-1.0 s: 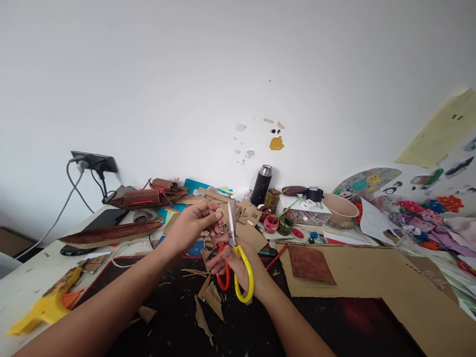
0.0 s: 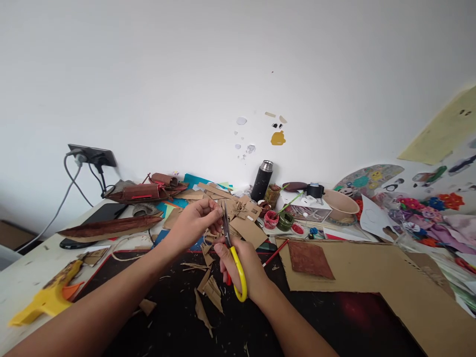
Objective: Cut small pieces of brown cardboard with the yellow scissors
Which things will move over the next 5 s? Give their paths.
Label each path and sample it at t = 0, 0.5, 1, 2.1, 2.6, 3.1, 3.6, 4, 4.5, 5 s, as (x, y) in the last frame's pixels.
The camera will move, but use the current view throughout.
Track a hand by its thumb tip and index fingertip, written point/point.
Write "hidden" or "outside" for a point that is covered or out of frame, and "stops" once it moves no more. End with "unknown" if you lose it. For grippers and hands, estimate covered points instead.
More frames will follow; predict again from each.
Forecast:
scissors with yellow and red handles: (231, 252) (231, 253) (230, 252) hidden hidden (238, 244) (251, 234) (241, 239) (231, 247) (233, 248)
small brown cardboard piece: (221, 207) (221, 208) (221, 208) (221, 209) (223, 211) (227, 218) (233, 218) (224, 205) stops
left hand: (228, 211)/(219, 215) (230, 214)/(220, 216) (230, 214)/(220, 215) (228, 209)/(220, 217) (231, 211)/(221, 217) (231, 217)/(222, 216) (233, 220)/(227, 225) (227, 208)/(226, 207) (224, 206)/(223, 204) (225, 210)/(225, 200)

